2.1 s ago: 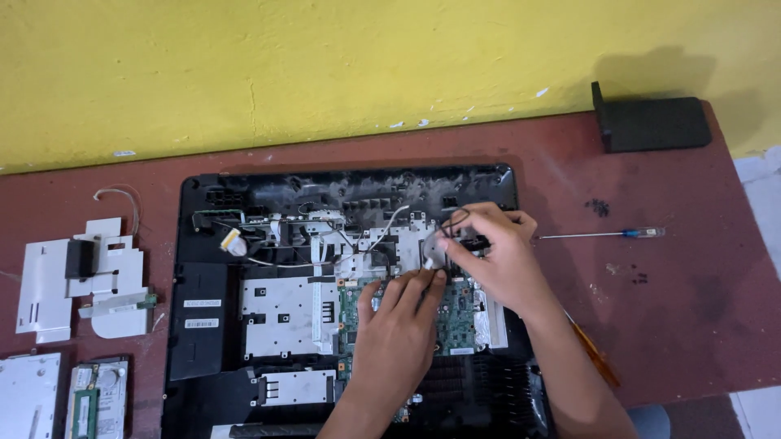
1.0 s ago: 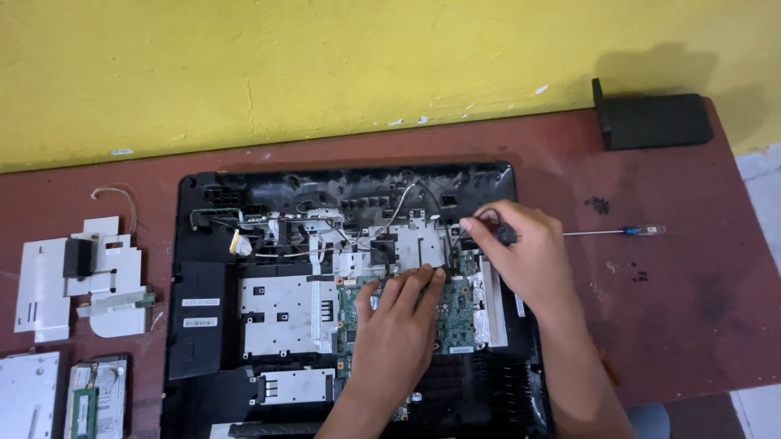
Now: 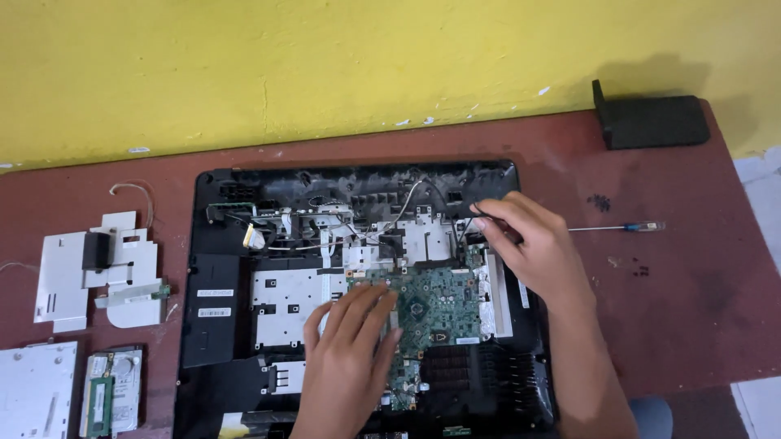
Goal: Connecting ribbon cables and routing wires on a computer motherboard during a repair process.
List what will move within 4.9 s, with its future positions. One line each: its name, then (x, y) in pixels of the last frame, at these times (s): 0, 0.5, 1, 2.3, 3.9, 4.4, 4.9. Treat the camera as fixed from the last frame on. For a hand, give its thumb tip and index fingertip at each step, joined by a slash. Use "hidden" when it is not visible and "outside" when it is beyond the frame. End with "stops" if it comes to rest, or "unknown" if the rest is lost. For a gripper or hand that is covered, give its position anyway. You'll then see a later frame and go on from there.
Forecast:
long grey cable with black sleeved end: (400, 215) (398, 214) (400, 215) (420, 217) (430, 249) (429, 268) (413, 218)
left hand: (399, 334)/(396, 297) (397, 378)/(378, 346) stops
right hand: (480, 223)/(476, 210) (471, 238)/(473, 203) (451, 248)/(459, 231) (464, 233)/(464, 220) (456, 262)/(475, 221) (458, 295)/(483, 246) (447, 250)/(459, 182)

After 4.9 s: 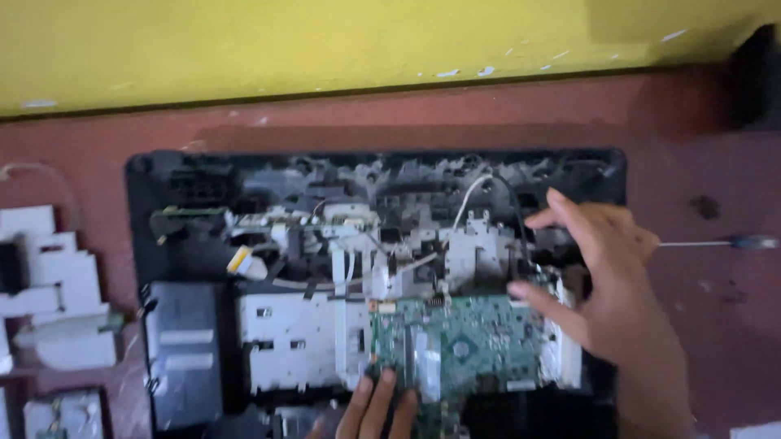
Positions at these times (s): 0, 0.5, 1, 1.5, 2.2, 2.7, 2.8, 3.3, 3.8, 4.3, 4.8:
left hand: (431, 422)/(413, 387) (446, 435)/(417, 388) outside/(414, 395) outside outside outside/(402, 438) outside outside outside/(414, 437) outside/(417, 428) outside
right hand: (517, 284)/(549, 195) (600, 286)/(607, 227) (622, 434)/(628, 414) outside/(614, 423) (529, 427)/(545, 365) (536, 414)/(544, 370) (536, 412)/(549, 375) (528, 401)/(531, 384) (524, 405)/(509, 410) (540, 398)/(511, 400) (505, 425)/(502, 385)

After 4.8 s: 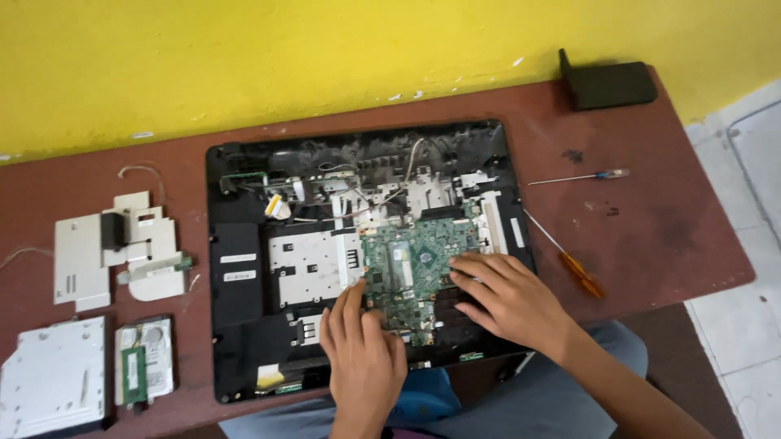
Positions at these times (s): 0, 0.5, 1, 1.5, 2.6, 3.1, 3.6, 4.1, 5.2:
left hand: (382, 329)/(385, 324) (321, 357)/(311, 350) (348, 353)/(360, 329) (359, 352)/(371, 344) (357, 354)/(363, 349) (356, 352)/(373, 323) (358, 348)/(368, 333) (349, 348)/(355, 345) (344, 349)/(348, 349)
right hand: (457, 306)/(450, 274) (456, 303)/(446, 276) (456, 298)/(444, 276) (455, 297)/(441, 274) (387, 368)/(386, 344) (396, 363)/(396, 325) (392, 368)/(398, 324) (372, 385)/(378, 323) (402, 322)/(381, 328)

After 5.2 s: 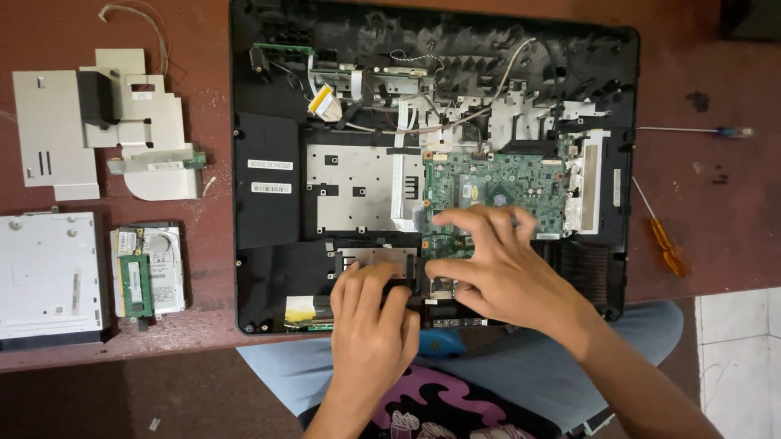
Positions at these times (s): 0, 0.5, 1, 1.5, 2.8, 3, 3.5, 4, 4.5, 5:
right hand: (461, 273)/(438, 278) (463, 272)/(445, 277) (439, 286)/(456, 280) (439, 272)/(457, 257) (469, 266)/(446, 282) (471, 265)/(443, 278) (456, 263)/(446, 275) (471, 271)/(460, 276) (448, 285)/(448, 278) (443, 276)/(455, 276)

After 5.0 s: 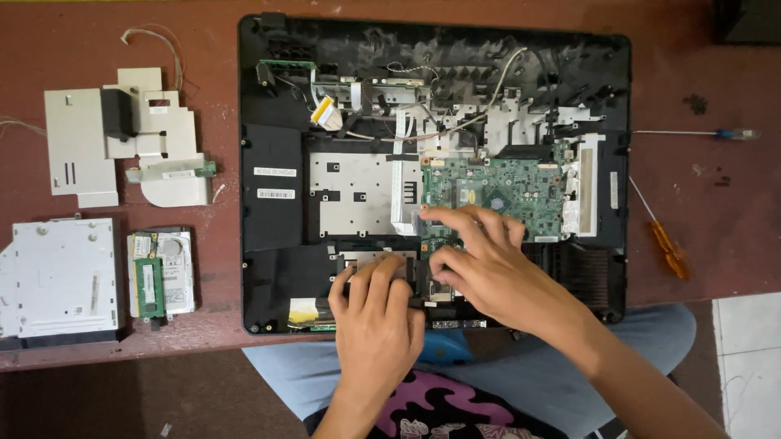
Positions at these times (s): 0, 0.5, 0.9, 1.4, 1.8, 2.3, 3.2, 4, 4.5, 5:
right hand: (439, 278)/(450, 278) (449, 292)/(460, 292) (453, 297)/(464, 296) (454, 302)/(458, 292) (448, 296)/(433, 278) (443, 286)/(435, 274) (447, 293)/(449, 296) (460, 318)/(451, 311) (453, 323)/(437, 298) (462, 312)/(440, 287)

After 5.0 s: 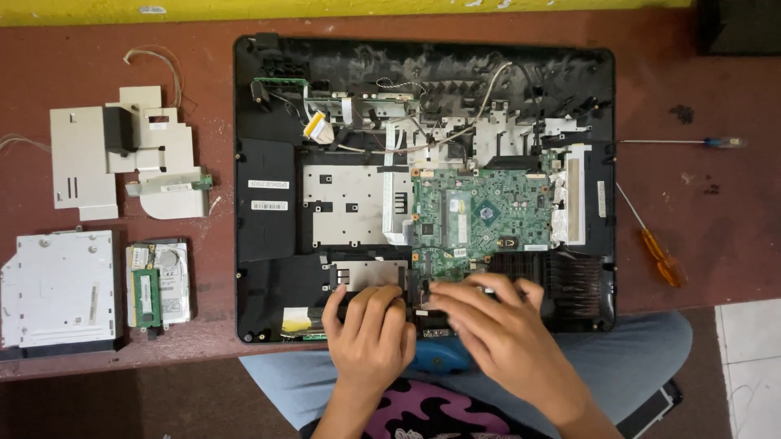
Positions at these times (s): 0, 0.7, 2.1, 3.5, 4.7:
left hand: (393, 309)/(400, 314) (392, 309)/(398, 315) (376, 315)/(398, 306) (423, 305)/(413, 305) (349, 310)/(369, 304)
right hand: (453, 321)/(431, 296) (460, 305)/(441, 293) (447, 297)/(449, 294) (525, 292)/(516, 278) (489, 300)/(488, 301)

